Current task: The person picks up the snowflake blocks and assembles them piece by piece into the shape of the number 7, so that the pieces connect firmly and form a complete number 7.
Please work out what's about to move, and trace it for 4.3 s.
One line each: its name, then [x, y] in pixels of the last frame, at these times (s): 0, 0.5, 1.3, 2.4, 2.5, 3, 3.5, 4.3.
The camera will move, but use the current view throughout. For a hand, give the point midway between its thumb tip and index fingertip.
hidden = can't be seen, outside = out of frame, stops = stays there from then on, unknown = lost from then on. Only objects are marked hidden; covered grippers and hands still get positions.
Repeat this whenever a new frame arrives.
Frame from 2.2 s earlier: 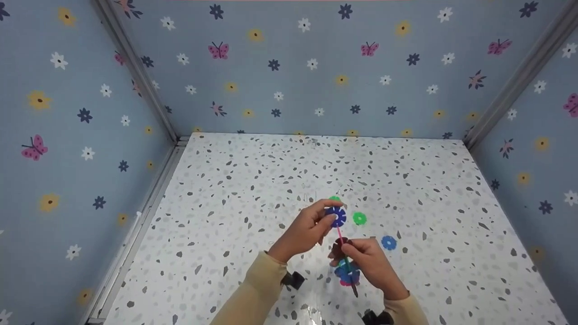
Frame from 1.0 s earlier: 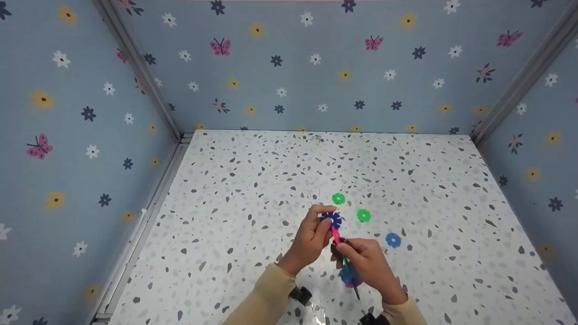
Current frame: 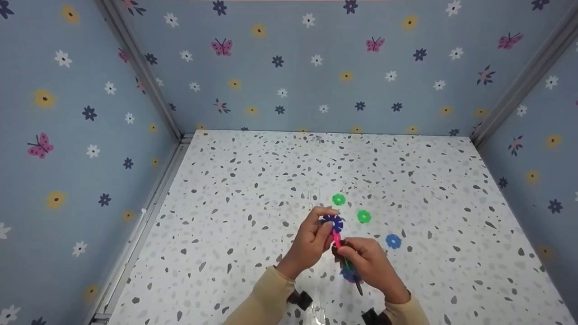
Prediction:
multicolored snowflake block assembly: [349, 270] [350, 266] [358, 267] [364, 253] [364, 250] [364, 241] [376, 245] [373, 261]
dark blue snowflake block: [333, 224] [337, 225] [346, 220] [355, 210] [355, 208] [363, 196] [356, 197] [350, 213]
green snowflake block: [339, 200] [339, 200] [339, 200] [338, 208] [338, 208] [330, 220] [326, 199] [338, 201]
left hand: [329, 215] [333, 216] [334, 202] [332, 205] [331, 206] [329, 218] [325, 191] [333, 191]
right hand: [331, 246] [335, 244] [339, 240] [347, 230] [346, 227] [350, 203] [349, 208] [338, 217]

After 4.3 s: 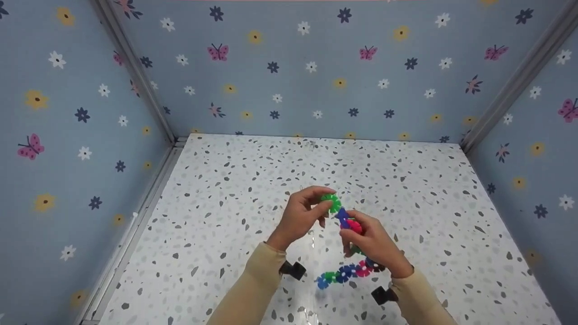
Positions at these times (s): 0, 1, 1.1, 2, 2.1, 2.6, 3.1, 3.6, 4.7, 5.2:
multicolored snowflake block assembly: [366, 265] [364, 273] [365, 274] [371, 274] [368, 274] [372, 259] [381, 252] [384, 254] [379, 256] [377, 261]
dark blue snowflake block: [343, 217] [341, 225] [341, 226] [341, 231] [341, 230] [355, 224] [365, 218] [369, 219] [367, 221] [365, 223]
green snowflake block: [331, 204] [335, 214] [334, 215] [333, 219] [334, 217] [347, 213] [360, 206] stops
green snowflake block: [357, 220] [357, 220] [357, 220] [357, 220] [357, 220] [357, 220] [357, 220] [357, 220] [354, 232] [347, 237]
left hand: [327, 194] [326, 204] [326, 206] [327, 213] [328, 211] [333, 201] [337, 204] [349, 218] [348, 227] [341, 234]
right hand: [332, 221] [328, 222] [328, 223] [330, 233] [331, 232] [342, 225] [352, 217] [357, 217] [353, 219] [353, 223]

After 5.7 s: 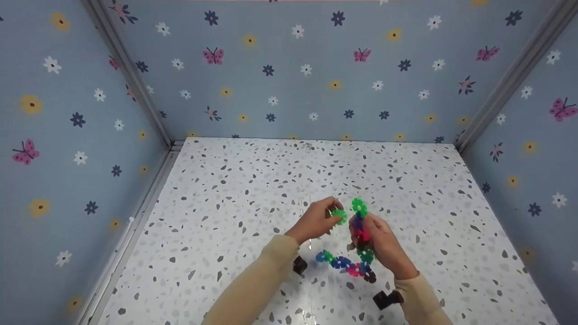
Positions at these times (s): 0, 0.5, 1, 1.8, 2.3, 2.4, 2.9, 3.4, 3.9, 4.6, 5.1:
multicolored snowflake block assembly: [366, 257] [365, 257] hidden hidden [388, 242] [389, 242] hidden hidden hidden [398, 262] [364, 255]
dark blue snowflake block: [359, 221] [356, 233] [349, 233] [344, 240] [344, 241] [345, 241] [367, 228] [379, 225] [385, 225] [377, 223] [352, 232]
green snowflake block: [359, 208] [356, 220] [337, 229] [331, 239] [332, 242] [332, 241] [354, 227] [367, 222] [374, 220] [366, 218] [349, 221]
green snowflake block: [339, 217] [333, 203] [319, 217] [313, 229] [316, 233] [316, 233] [338, 219] [354, 213] [364, 209] [357, 209] [342, 212]
light blue snowflake block: [383, 244] [383, 244] [383, 244] [383, 244] [383, 244] [383, 244] [383, 244] [383, 244] [373, 242] [307, 218] [287, 231]
left hand: [337, 210] [331, 194] [316, 213] [313, 231] [315, 234] [316, 234] [339, 222] [367, 242] [372, 252] [304, 220] [284, 225]
right hand: [351, 217] [346, 219] [327, 227] [324, 238] [323, 239] [324, 238] [346, 225] [359, 218] [366, 217] [358, 215] [341, 219]

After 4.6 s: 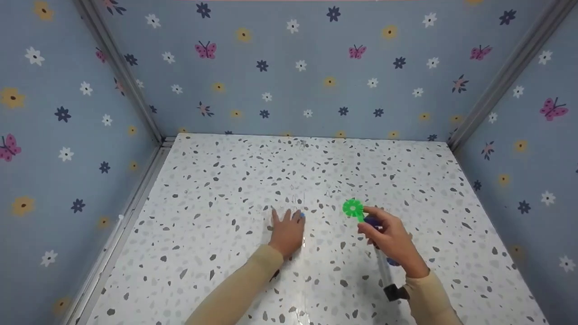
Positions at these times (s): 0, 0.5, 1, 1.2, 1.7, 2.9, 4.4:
multicolored snowflake block assembly: [392, 261] [358, 253] [358, 257] [363, 263] [364, 267] hidden [305, 201]
dark blue snowflake block: [371, 221] [346, 230] hidden hidden hidden hidden hidden
green snowflake block: [360, 217] [343, 219] [345, 222] [340, 225] [331, 229] hidden [297, 243]
green snowflake block: [352, 209] [338, 211] [335, 216] [327, 222] [318, 230] hidden [293, 252]
light blue snowflake block: [301, 217] [281, 229] [289, 223] [298, 215] [299, 225] [304, 237] [291, 264]
left hand: [298, 218] [277, 223] [288, 223] [296, 213] [299, 223] [303, 234] [286, 258]
right hand: [353, 213] [335, 218] [329, 223] [325, 227] [315, 231] unknown

